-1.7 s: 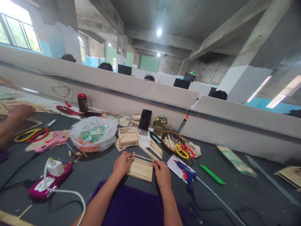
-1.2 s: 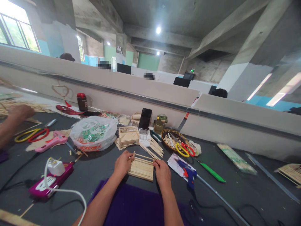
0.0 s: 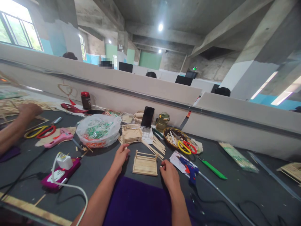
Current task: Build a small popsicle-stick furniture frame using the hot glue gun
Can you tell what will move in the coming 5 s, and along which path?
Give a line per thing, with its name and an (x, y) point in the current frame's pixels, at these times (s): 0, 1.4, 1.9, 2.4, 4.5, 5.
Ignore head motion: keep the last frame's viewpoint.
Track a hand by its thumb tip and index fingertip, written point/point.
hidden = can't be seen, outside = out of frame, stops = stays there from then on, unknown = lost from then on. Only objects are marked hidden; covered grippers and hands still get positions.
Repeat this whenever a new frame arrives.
dark blue-handled cutters: (198, 207) (198, 207) (198, 208) (203, 213) (178, 138) (178, 138)
short wooden stick piece: hidden (136, 151) (129, 142) (127, 145) hidden (137, 159)
right hand: (163, 168)/(162, 167) (150, 164)/(148, 166) (205, 205)/(203, 204) (210, 202)/(209, 206) (190, 175)/(192, 180) (190, 172)/(193, 178)

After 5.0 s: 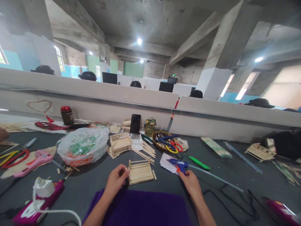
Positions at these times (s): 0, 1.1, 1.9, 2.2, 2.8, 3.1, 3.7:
blue hot glue gun: (181, 165) (150, 175) stops
popsicle-stick frame with back rail: (141, 172) (135, 176) stops
left hand: (131, 170)/(128, 174) (123, 164)/(124, 163) (126, 167)/(127, 165) stops
right hand: (180, 170)/(183, 176) (143, 181)/(145, 180) stops

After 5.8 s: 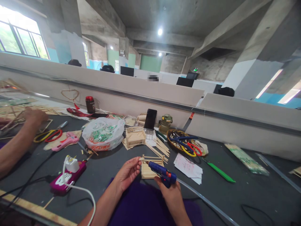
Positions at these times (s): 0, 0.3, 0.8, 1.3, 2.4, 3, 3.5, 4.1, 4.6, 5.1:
blue hot glue gun: (165, 174) (165, 173) (165, 173) (164, 174) (202, 174) (203, 178) stops
short wooden stick piece: (142, 159) (142, 160) (142, 161) (142, 160) (140, 162) (146, 165) (144, 170) stops
left hand: (140, 160)/(140, 159) (140, 159)/(140, 161) (141, 158)/(141, 163) (141, 158)/(142, 164) (140, 160)/(139, 156) (146, 170)/(147, 168) (144, 170)/(145, 170) (145, 171)/(144, 172) (144, 171)/(143, 172) (142, 172)/(143, 171)
right hand: (157, 176)/(159, 176) (157, 176)/(159, 175) (157, 177)/(159, 175) (157, 177)/(158, 175) (202, 176)/(202, 178) (151, 165)/(147, 163) (146, 169)/(143, 167) (146, 170)/(143, 170) stops

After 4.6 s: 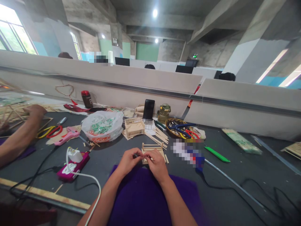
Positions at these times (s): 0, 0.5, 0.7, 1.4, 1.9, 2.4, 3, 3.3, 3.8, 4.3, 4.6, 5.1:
right hand: (146, 156)/(143, 157) (148, 157)/(143, 156) (150, 157)/(145, 155) (149, 158)/(143, 156) (149, 158)/(143, 157) (149, 158)/(142, 157) (149, 159)/(142, 157) (148, 159)/(142, 157) (162, 151)/(157, 149) (155, 159)/(152, 159) (152, 162)/(149, 163) (152, 162)/(148, 163)

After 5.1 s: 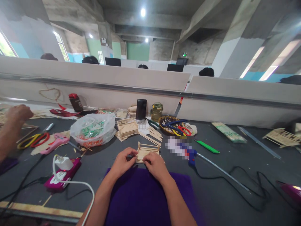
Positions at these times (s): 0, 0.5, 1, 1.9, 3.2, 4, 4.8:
right hand: (146, 161)/(143, 163) (146, 161)/(143, 163) (146, 161)/(143, 163) (146, 161)/(143, 162) (158, 150)/(155, 146) (162, 147)/(160, 145) (162, 148)/(159, 145)

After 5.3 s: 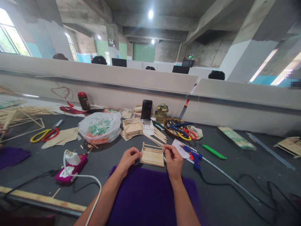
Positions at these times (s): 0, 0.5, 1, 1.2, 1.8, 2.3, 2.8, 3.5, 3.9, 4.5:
short wooden stick piece: (165, 160) (165, 160) (165, 160) (165, 160) (165, 160) (165, 160) (166, 162) (162, 158) (157, 156) (160, 157)
left hand: (143, 153)/(139, 156) (143, 152)/(139, 155) (142, 152)/(139, 155) (139, 149)/(135, 154) (136, 155)/(133, 161) (132, 164)/(133, 161) (129, 161)/(128, 157) (164, 161)/(166, 163) (157, 154)/(161, 157) (162, 160)/(162, 159)
right hand: (167, 150)/(165, 147) (167, 150)/(164, 147) (169, 149)/(166, 147) (178, 150)/(176, 146) (172, 162)/(169, 157) (170, 167)/(166, 162) (168, 165)/(167, 163) (166, 162)/(164, 160) (198, 156)/(202, 162) (192, 156)/(195, 160)

